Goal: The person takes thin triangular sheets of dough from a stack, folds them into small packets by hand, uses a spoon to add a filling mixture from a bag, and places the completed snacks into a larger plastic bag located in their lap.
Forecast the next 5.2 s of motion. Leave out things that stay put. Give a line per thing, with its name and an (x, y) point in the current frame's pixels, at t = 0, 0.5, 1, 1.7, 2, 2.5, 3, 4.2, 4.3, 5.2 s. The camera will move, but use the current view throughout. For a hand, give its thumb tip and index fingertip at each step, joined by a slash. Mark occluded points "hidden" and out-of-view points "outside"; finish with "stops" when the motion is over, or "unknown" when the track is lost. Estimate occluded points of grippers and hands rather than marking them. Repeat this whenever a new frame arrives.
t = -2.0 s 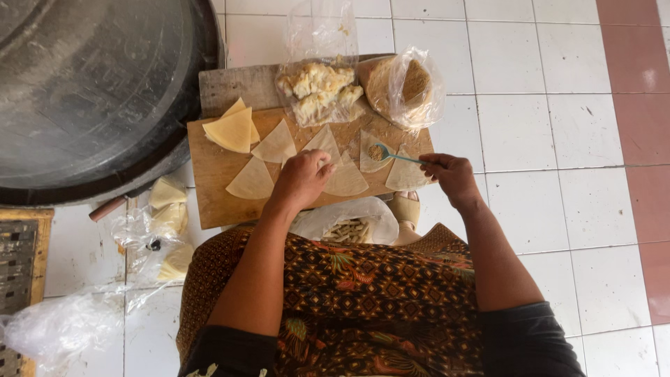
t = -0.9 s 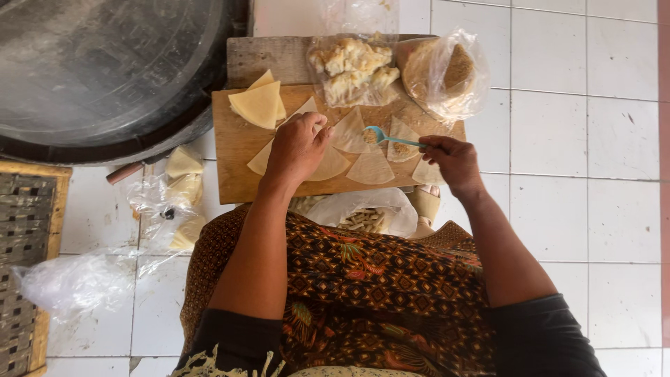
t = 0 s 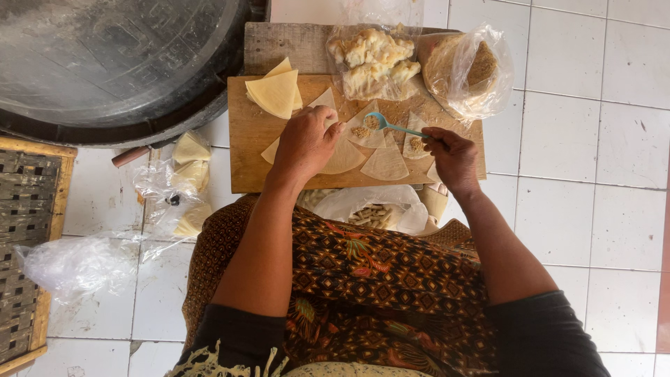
small teal plastic spoon: (400, 129) (415, 163) (417, 164) (379, 158) (363, 161) (506, 82) (491, 93) (477, 176) (481, 170) (479, 83)
left hand: (343, 126)/(332, 117) (357, 129)/(346, 119) (359, 130)/(347, 121) (346, 124)/(335, 116) (343, 124)/(332, 116) (346, 127)/(338, 119) (351, 129)/(340, 119) (355, 134)/(344, 123) (352, 134)/(341, 122) (326, 158)/(315, 161)
right hand: (429, 140)/(425, 131) (447, 170)/(439, 161) (449, 170)/(440, 163) (414, 167)/(407, 160) (399, 171)/(386, 165) (530, 105)/(525, 94) (505, 116)/(503, 106) (504, 193)/(495, 187) (509, 189)/(500, 183) (394, 154)/(397, 150)

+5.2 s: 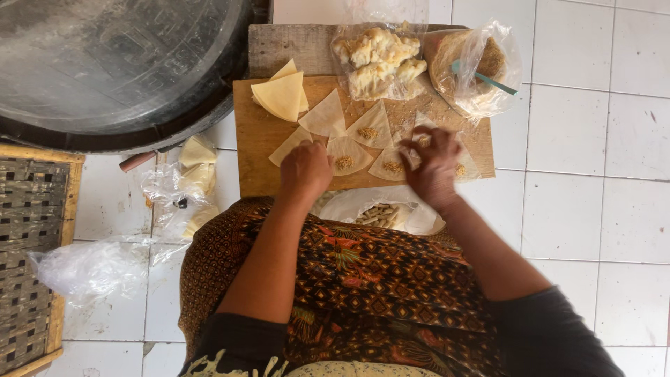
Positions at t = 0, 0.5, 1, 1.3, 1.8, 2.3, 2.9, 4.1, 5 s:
left hand: (331, 156)/(320, 159) (327, 163)/(324, 162) (338, 155)/(339, 149) (334, 155)/(337, 145) (339, 162)/(343, 158) (339, 155)/(341, 153) (336, 164)/(339, 161) (341, 175)/(340, 173) (345, 188)/(344, 165)
right hand: (399, 152)/(402, 148) (368, 156)/(370, 153) (365, 157)/(358, 153) (363, 165)/(355, 159) (356, 155)/(355, 153) (359, 159)/(352, 154) (358, 163)/(353, 162) (363, 166)/(353, 164) (376, 142)/(349, 141)

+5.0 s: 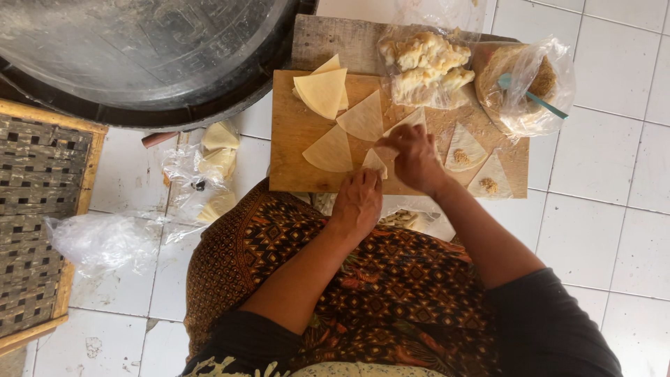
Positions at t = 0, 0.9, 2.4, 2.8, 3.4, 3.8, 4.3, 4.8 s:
left hand: (372, 194)/(373, 171) (370, 194)/(371, 175) (367, 175)/(369, 172) (365, 173)/(368, 170) (368, 180)/(367, 167) (367, 169)/(367, 162) (363, 168)/(365, 159) (359, 158)/(357, 145)
right hand: (408, 150)/(381, 146) (401, 158)/(378, 155) (380, 187)/(381, 179) (392, 177)/(383, 164) (378, 183)/(381, 156) (384, 180)/(381, 164) (376, 184)/(376, 161) (373, 170)/(376, 154)

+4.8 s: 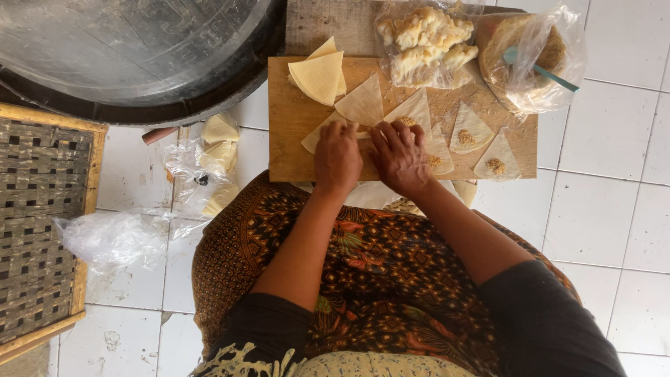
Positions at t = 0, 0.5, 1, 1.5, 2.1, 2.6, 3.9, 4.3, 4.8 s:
thin triangular dough sheet with filling: (363, 135) (394, 200) hidden hidden hidden hidden hidden hidden hidden
thin triangular dough sheet with filling: (440, 156) (440, 156) (440, 156) (440, 156) (444, 147) (451, 141) (453, 140) (451, 137) (444, 148)
left hand: (356, 136)/(354, 123) (364, 279)/(361, 279) (308, 138)/(298, 126) (380, 112)/(372, 110) (405, 158)/(399, 150) (421, 146)/(418, 144) (417, 148)/(425, 144) (411, 153)/(413, 153) (409, 151)/(411, 155)
right hand: (372, 148)/(373, 131) (397, 203)/(398, 199) (371, 164)/(373, 155) (451, 114)/(451, 114) (444, 164)/(447, 163) (441, 157)/(442, 152) (438, 151)/(437, 153) (435, 161)/(433, 157) (424, 163)/(430, 166)

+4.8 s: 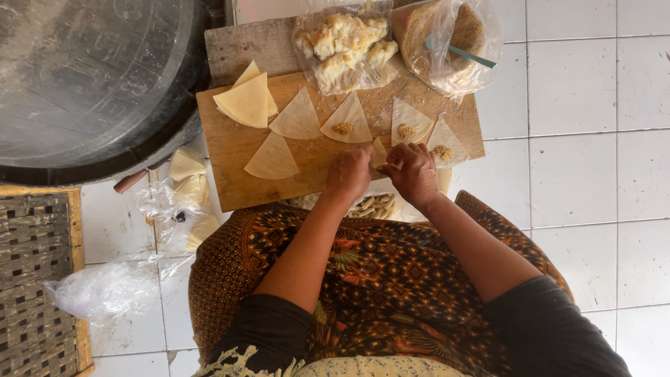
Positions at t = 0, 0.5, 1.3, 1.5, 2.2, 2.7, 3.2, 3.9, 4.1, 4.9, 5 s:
thin triangular dough sheet with filling: (378, 156) (377, 157) (377, 155) (378, 159) (388, 173) hidden hidden hidden hidden hidden hidden
thin triangular dough sheet with filling: (408, 124) (408, 124) (408, 124) (408, 124) (408, 124) (408, 124) (405, 125) (397, 132) (399, 130) stops
left hand: (362, 159)/(365, 162) (368, 164)/(369, 162) (371, 175)/(369, 148) (371, 170)/(369, 145) (342, 146)/(341, 136) (395, 150)/(381, 144) (394, 141)/(391, 139) (380, 142)/(380, 137) (383, 139)/(383, 130) (381, 146)/(393, 136) (383, 149)/(392, 141)
right hand: (382, 166)/(388, 168) (384, 165)/(384, 165) (382, 185)/(380, 153) (380, 166)/(384, 135) (390, 181)/(396, 182) (430, 135)/(435, 127) (423, 131)/(424, 128) (409, 154)/(409, 150) (409, 151)/(407, 144) (400, 156)/(400, 152) (401, 156)/(399, 153)

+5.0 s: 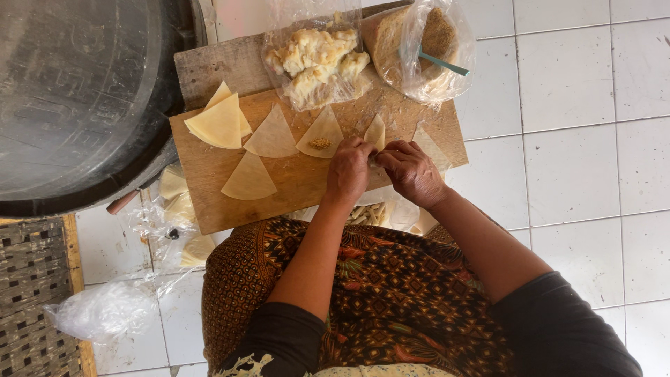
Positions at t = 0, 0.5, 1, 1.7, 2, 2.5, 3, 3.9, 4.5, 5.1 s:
left hand: (365, 159)/(374, 150) (365, 153)/(373, 149) (361, 153)/(367, 143) (368, 161)/(370, 157) (371, 159)/(374, 152) (375, 164)/(376, 160) (375, 172)/(375, 165) (375, 168)/(376, 160) (363, 155)/(369, 151) (363, 158)/(365, 148)
right hand: (382, 166)/(380, 162) (390, 149)/(390, 147) (383, 153)/(381, 148) (395, 161)/(384, 161) (386, 161)/(395, 161) (375, 113)/(353, 83) (408, 135)/(379, 134) (408, 152)/(377, 135) (402, 170)/(383, 154) (382, 179)/(382, 146)

